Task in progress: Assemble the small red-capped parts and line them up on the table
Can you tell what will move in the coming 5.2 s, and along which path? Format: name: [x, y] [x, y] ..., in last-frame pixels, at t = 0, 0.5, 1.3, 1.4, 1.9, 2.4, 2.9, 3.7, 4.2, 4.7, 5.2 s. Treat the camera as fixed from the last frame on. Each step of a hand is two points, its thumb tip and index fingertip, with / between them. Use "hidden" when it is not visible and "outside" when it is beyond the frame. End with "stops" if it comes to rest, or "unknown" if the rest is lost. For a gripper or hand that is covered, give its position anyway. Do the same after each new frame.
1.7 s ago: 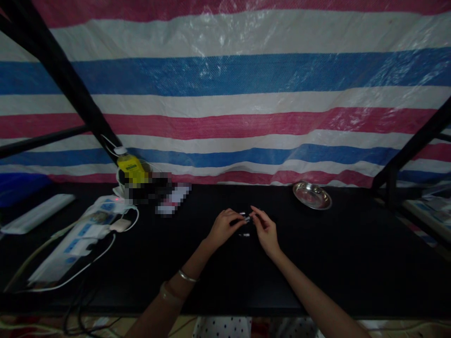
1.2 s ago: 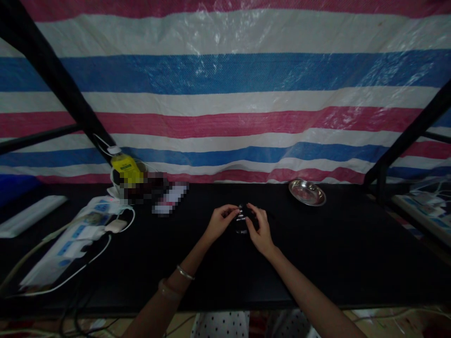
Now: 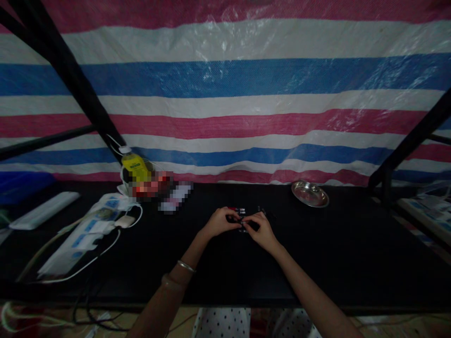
left hand: [241, 226]/[240, 221] [244, 231]/[239, 223] [244, 222]/[240, 220] [243, 221]/[240, 218] [251, 208]/[259, 205] [255, 209]/[259, 212] [256, 210]/[257, 213] [248, 210]/[252, 211] [248, 214]/[252, 212] [247, 212]/[251, 213] [251, 215]/[250, 209]
right hand: [245, 223]/[242, 221] [250, 220]/[246, 218] [267, 213]/[266, 211] [267, 213]/[265, 212] [269, 210]/[266, 210] [264, 210]/[261, 211] [261, 211]/[258, 211] [258, 216]/[250, 213] [256, 216]/[250, 214] stops

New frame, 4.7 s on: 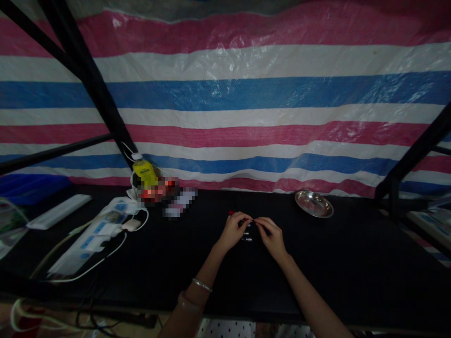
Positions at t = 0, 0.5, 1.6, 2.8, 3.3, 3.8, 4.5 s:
left hand: [250, 220]/[254, 221] [254, 223]/[253, 216] [231, 219]/[232, 215] [247, 221]/[245, 219] [230, 210]/[233, 212] [225, 218]/[230, 217] [224, 219]/[228, 220]

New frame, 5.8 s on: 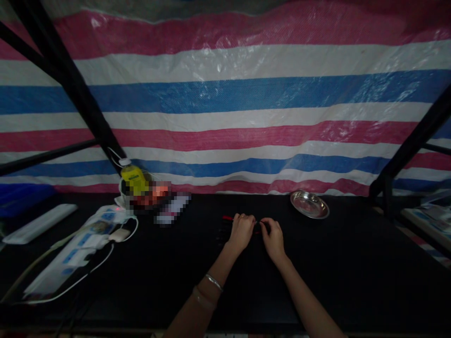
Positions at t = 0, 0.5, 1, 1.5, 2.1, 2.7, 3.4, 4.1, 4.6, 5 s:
black pen with white label: hidden hidden hidden hidden [232, 224] [232, 223] [242, 218] [240, 221] [234, 224] [233, 227]
left hand: [254, 222]/[255, 225] [256, 219]/[259, 219] [253, 217]/[256, 219] [257, 221]/[258, 209] [222, 214]/[221, 216] [222, 219]/[225, 218] [245, 222]/[247, 218] [235, 215]/[234, 223] [224, 213]/[223, 222] [224, 216]/[222, 224]
right hand: [262, 223]/[260, 222] [261, 224]/[258, 222] [261, 223]/[258, 220] [260, 224]/[256, 220] [253, 227]/[249, 224] [244, 224]/[239, 223] [253, 223]/[251, 212] [252, 222]/[250, 218] [244, 225]/[243, 223] [244, 228]/[242, 226]

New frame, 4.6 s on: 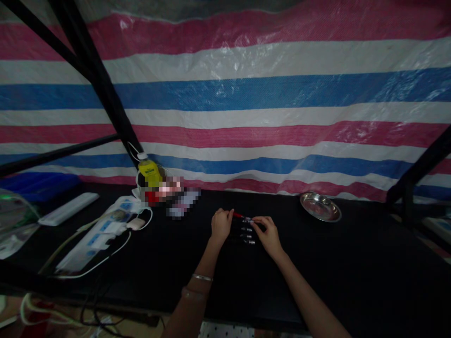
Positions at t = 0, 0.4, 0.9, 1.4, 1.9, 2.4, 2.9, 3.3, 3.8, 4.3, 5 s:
small red pen cap: hidden hidden hidden [267, 232] [266, 234] [269, 233] [272, 232] [265, 222] [262, 222] [261, 223] [259, 220]
left hand: [233, 210]/[232, 218] [232, 213]/[230, 220] [231, 211]/[230, 219] [257, 225]/[259, 223] [266, 238]/[270, 236] [266, 241]/[274, 242] [266, 238]/[274, 239] [263, 230]/[269, 234] [260, 226]/[265, 231] [262, 226]/[265, 232] [260, 228]/[257, 214]
right hand: [253, 223]/[252, 221] [252, 225]/[251, 224] [255, 226]/[252, 223] [276, 218]/[274, 216] [268, 220]/[267, 222] [276, 216]/[275, 210] [273, 216]/[274, 214] [265, 218]/[267, 215] [263, 221]/[263, 218] [263, 222]/[262, 221] [261, 223]/[257, 218]

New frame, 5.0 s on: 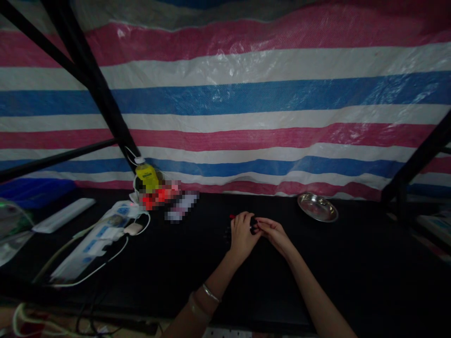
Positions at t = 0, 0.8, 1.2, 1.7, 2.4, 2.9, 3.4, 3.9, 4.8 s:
red pen with white label: [233, 217] [238, 217] [251, 216] [250, 215] [249, 217] [251, 218] [248, 214] [240, 222] [249, 226]
left hand: [258, 230]/[255, 216] [235, 218]/[236, 217] [247, 216]/[248, 215] [245, 213]/[247, 214] [246, 212]/[247, 215] [247, 213]/[250, 219] [241, 211]/[243, 211] [230, 218]/[233, 219] [256, 230]/[251, 218]
right hand: [259, 224]/[256, 220] [258, 225]/[256, 222] [263, 219]/[262, 216] [261, 220]/[260, 217] [259, 225]/[256, 214] [265, 224]/[264, 215] [263, 221]/[259, 217] [252, 223]/[250, 221] [261, 223]/[255, 220]

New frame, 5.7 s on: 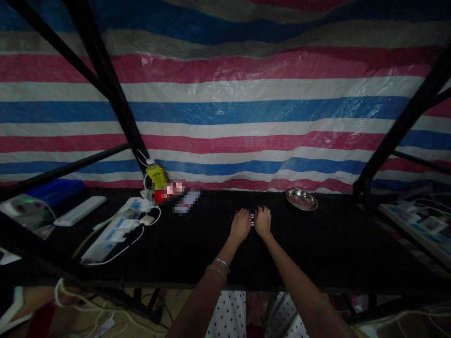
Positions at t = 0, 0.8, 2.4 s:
right hand: [257, 211]/[258, 208] [257, 211]/[259, 208] [198, 282]/[194, 288]

